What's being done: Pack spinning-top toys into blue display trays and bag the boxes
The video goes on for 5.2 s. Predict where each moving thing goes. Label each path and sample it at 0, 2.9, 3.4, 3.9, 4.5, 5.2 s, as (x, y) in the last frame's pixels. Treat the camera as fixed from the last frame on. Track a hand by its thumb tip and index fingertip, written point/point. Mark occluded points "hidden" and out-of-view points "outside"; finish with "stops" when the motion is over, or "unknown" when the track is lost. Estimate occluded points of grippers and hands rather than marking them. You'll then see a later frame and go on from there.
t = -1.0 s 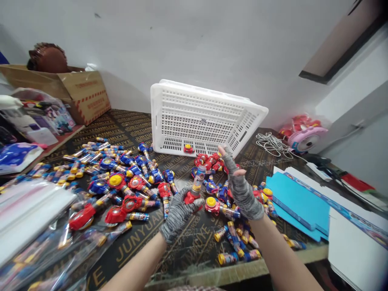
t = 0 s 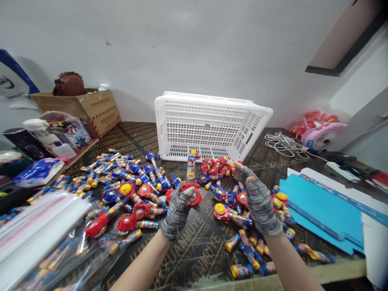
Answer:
red spinning-top toy: (191, 191) (183, 215) (182, 209) (189, 213) (199, 217) hidden
left hand: (193, 189)/(195, 188) (182, 204)/(186, 208) (176, 200)/(182, 204) (169, 207)/(169, 203) (189, 209)/(193, 207) unknown
right hand: (247, 178)/(236, 164) (207, 181)/(201, 163) (222, 179)/(209, 173) (205, 214)/(204, 210) (218, 205)/(219, 202) unknown

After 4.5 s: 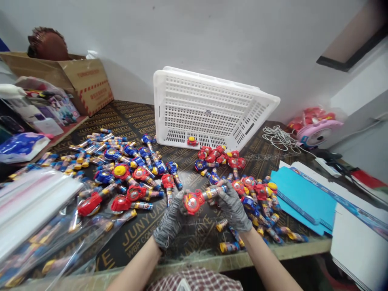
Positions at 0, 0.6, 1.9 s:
red spinning-top toy: (195, 201) hidden (208, 152)

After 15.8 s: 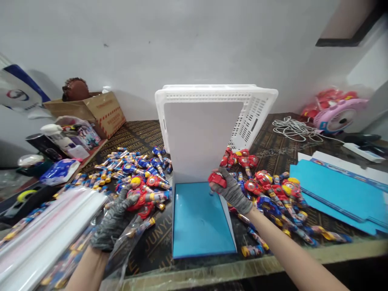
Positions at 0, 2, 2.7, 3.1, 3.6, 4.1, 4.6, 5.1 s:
red spinning-top toy: (217, 179) (198, 185) stops
red spinning-top toy: hidden (235, 187) (216, 181) (214, 184) stops
red spinning-top toy: (145, 211) (156, 200) (203, 206) (200, 201) stops
red spinning-top toy: hidden hidden hidden hidden (260, 166) (205, 231) (202, 219) (202, 219)
red spinning-top toy: (115, 215) (115, 215) (115, 215) (111, 214) (107, 212) (130, 243) outside (200, 270)
right hand: (210, 182)/(213, 172) (233, 190)/(230, 174) (214, 185)/(209, 174) (238, 180)/(240, 168) (251, 174)/(255, 159) (201, 230)/(196, 214) outside (230, 246)/(233, 226)

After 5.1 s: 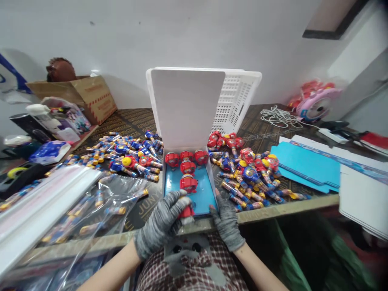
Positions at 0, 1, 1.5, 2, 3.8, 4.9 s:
red spinning-top toy: (185, 210) (194, 203) stops
blue spinning-top toy: hidden (256, 167) (211, 168) (202, 172) stops
blue spinning-top toy: hidden hidden (105, 141) (162, 172) (170, 172) (170, 172)
blue spinning-top toy: hidden hidden hidden hidden (227, 186) (205, 189)
blue spinning-top toy: hidden hidden hidden hidden (157, 196) (166, 197)
left hand: (187, 215)/(191, 201) (125, 157)/(120, 158) (119, 140)/(113, 138) (161, 175)/(162, 164) (157, 194)/(158, 181) unknown
right hand: (213, 204)/(216, 189) (246, 172)/(251, 163) (205, 169)/(212, 159) (202, 173)/(202, 162) (233, 177)/(230, 173) (234, 158)/(233, 157)

